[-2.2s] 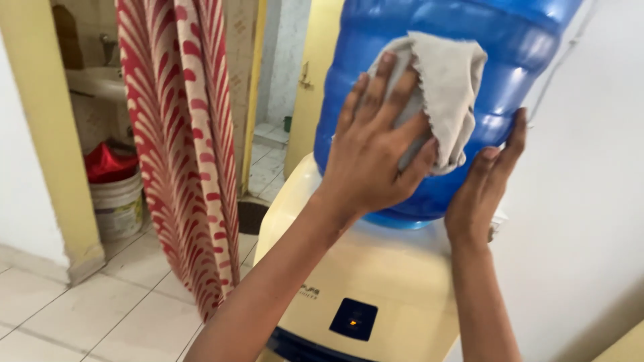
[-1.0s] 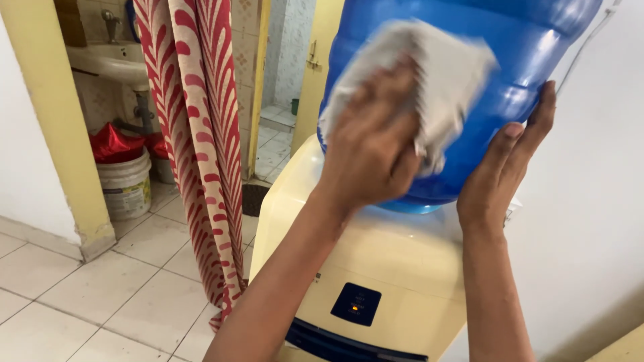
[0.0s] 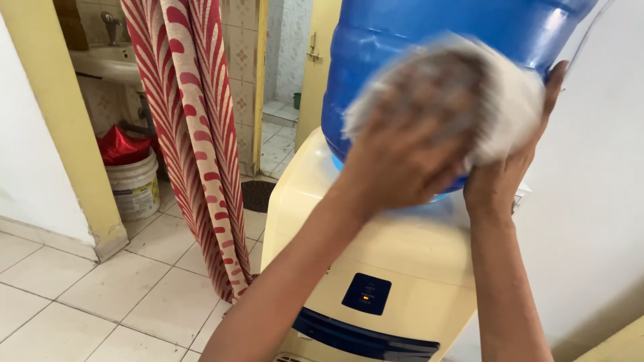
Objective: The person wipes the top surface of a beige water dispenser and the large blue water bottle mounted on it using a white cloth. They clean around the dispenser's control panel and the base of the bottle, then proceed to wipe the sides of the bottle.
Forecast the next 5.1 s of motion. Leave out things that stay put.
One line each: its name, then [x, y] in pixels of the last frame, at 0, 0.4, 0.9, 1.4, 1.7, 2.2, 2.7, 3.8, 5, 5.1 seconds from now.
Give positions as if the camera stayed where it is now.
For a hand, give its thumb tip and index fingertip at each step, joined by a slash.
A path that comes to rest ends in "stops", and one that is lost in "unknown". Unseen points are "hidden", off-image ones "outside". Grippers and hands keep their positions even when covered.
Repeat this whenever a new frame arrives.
white cleaning cloth: [465, 99] [355, 59] [343, 68] [360, 63] [426, 84] [387, 33] [357, 49] [354, 56] [531, 88] [511, 99]
left hand: [459, 138]/[451, 75] [378, 93]/[372, 70] [352, 85]/[351, 66] [387, 101]/[378, 72] [425, 126]/[416, 79] [396, 69]/[386, 36] [369, 82]/[364, 48] [373, 90]/[351, 59] [384, 107]/[394, 72] [369, 101]/[380, 70]
right hand: [502, 127]/[555, 76] [529, 116]/[563, 72] [532, 118]/[570, 72] [531, 119]/[563, 75] [524, 113]/[561, 70] [530, 109]/[567, 61] [527, 114]/[563, 64] [535, 116]/[569, 70] [511, 119]/[551, 64] [473, 126]/[526, 79]

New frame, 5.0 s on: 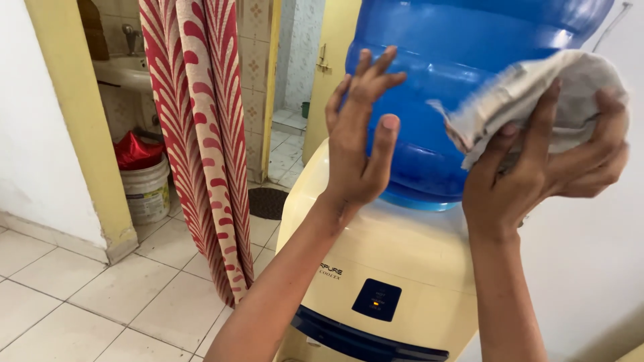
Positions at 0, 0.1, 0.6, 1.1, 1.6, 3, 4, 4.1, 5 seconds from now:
white cleaning cloth: [533, 103] [515, 113] [524, 126] [520, 126] [525, 122] [367, 59] [492, 42] [405, 42] [404, 85]
left hand: [396, 117]/[406, 85] [382, 111]/[393, 83] [376, 105]/[385, 84] [379, 105]/[387, 86] [396, 103]/[367, 54] [377, 70]/[366, 35] [499, 87]/[503, 19] [404, 70]/[388, 38] [428, 115]/[411, 69]
right hand: [514, 131]/[552, 81] [479, 136]/[529, 94] [518, 130]/[574, 107] [537, 128]/[571, 107] [527, 136]/[562, 109] [603, 75]/[572, 83] [539, 119]/[581, 69] [542, 118]/[586, 70] [531, 130]/[573, 85]

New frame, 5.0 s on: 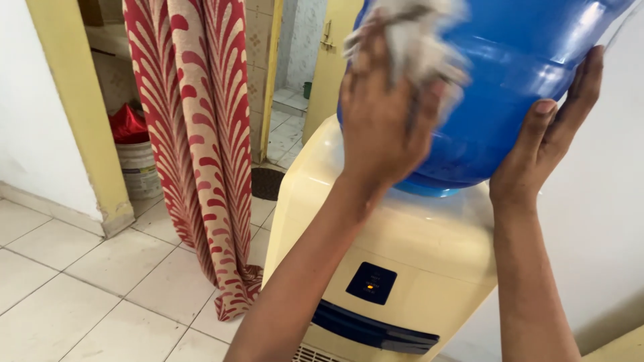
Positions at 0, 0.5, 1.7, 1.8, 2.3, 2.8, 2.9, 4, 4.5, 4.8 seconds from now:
white cleaning cloth: [413, 52] [370, 45] [511, 75] [477, 107] [489, 73] [450, 86] [486, 67] [434, 2] [474, 82] [420, 54]
left hand: [435, 87]/[421, 36] [385, 64]/[388, 55] [396, 89]/[359, 44] [400, 94]/[364, 48] [402, 96]/[382, 54] [517, 216]/[567, 173] [533, 209]/[592, 182] [460, 34]/outside [468, 151]/[504, 113] [418, 82]/[402, 15]
right hand: [544, 107]/[594, 61] [560, 100]/[612, 48] [479, 110]/[514, 90] [466, 127]/[460, 105] [438, 133]/[486, 65] [472, 118]/[538, 58] [459, 126]/[513, 69] [529, 125]/[587, 84] [523, 115]/[588, 84] [530, 115]/[592, 87]

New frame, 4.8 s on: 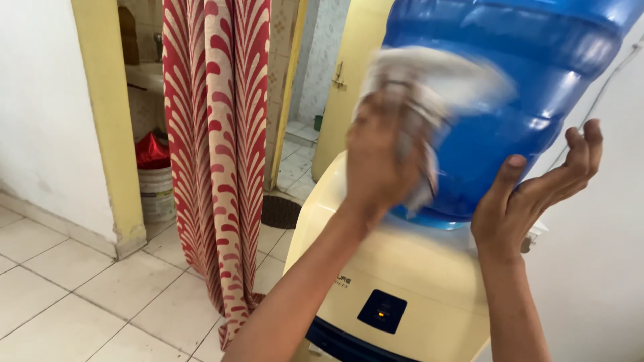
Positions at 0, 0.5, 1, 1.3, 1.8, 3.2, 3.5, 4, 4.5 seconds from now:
white cleaning cloth: [423, 106] [473, 158] [459, 140] [478, 140] [544, 160] [524, 147] [491, 135] [420, 71] [357, 79]
left hand: [421, 127]/[408, 75] [463, 211]/[489, 173] [451, 189]/[459, 137] [420, 155]/[423, 106] [406, 143]/[413, 103] [428, 153]/[407, 94] [480, 217]/[498, 162] [434, 116]/[421, 69] [388, 89]/[394, 80]
right hand: [517, 158]/[568, 137] [438, 240]/[526, 194] [394, 272]/[394, 231] [470, 171]/[469, 126] [500, 155]/[545, 135] [475, 160]/[515, 133] [450, 163]/[487, 128] [512, 160]/[558, 131] [540, 157]/[578, 132]

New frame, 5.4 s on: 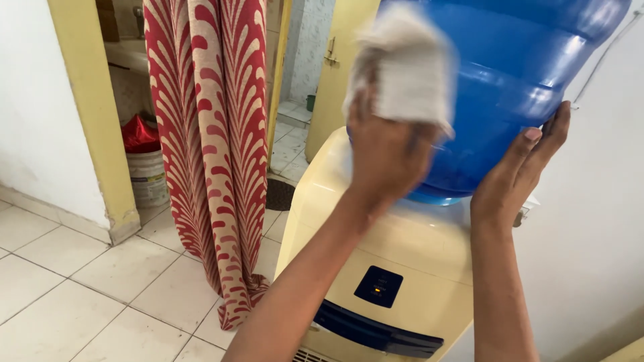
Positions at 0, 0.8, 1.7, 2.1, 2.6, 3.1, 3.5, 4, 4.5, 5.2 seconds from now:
white cleaning cloth: [404, 75] [509, 155] [436, 104] [534, 89] [419, 74] [410, 53] [514, 156] [467, 130] [371, 98] [370, 115]
left hand: [439, 127]/[436, 112] [483, 181]/[502, 151] [461, 150]/[462, 121] [522, 136]/[556, 99] [437, 107]/[421, 68] [403, 88]/[383, 51] [514, 176]/[553, 134] [478, 154]/[503, 112] [430, 111]/[419, 66] [418, 101]/[396, 59]
right hand: [538, 133]/[567, 107] [565, 144]/[566, 113] [548, 132]/[561, 107] [506, 143]/[509, 119] [542, 133]/[580, 99] [545, 128]/[588, 91] [543, 139]/[579, 102] [569, 152]/[585, 103] [586, 153]/[585, 100] [586, 151]/[582, 100]

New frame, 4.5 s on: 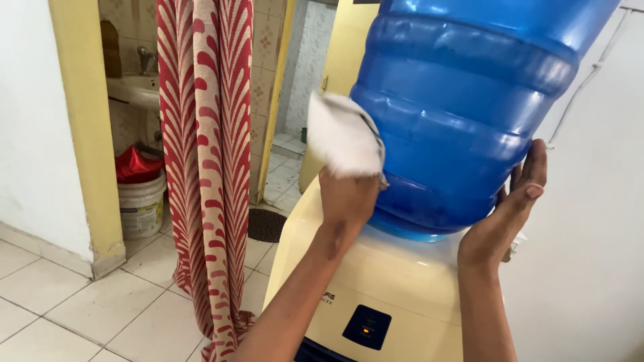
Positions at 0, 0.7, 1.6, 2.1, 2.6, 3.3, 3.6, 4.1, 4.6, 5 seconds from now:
white cleaning cloth: [346, 136] [345, 151] [467, 217] [417, 185] [426, 174] [440, 165] [479, 168] [486, 174] [471, 174] [475, 176]
left hand: [401, 149]/[390, 108] [388, 139]/[369, 101] [471, 228]/[493, 191] [429, 205]/[429, 146] [428, 203]/[458, 185] [341, 134]/[338, 136] [348, 132]/[332, 127] [389, 147]/[363, 107] [386, 163]/[365, 120] [388, 163]/[369, 113]
right hand: [540, 194]/[542, 143] [538, 192]/[539, 143] [549, 190]/[542, 143] [417, 224]/[426, 165] [427, 221]/[449, 202] [404, 191]/[407, 152] [465, 183]/[519, 155] [490, 191]/[522, 164] [460, 191]/[499, 161] [473, 188]/[522, 159]

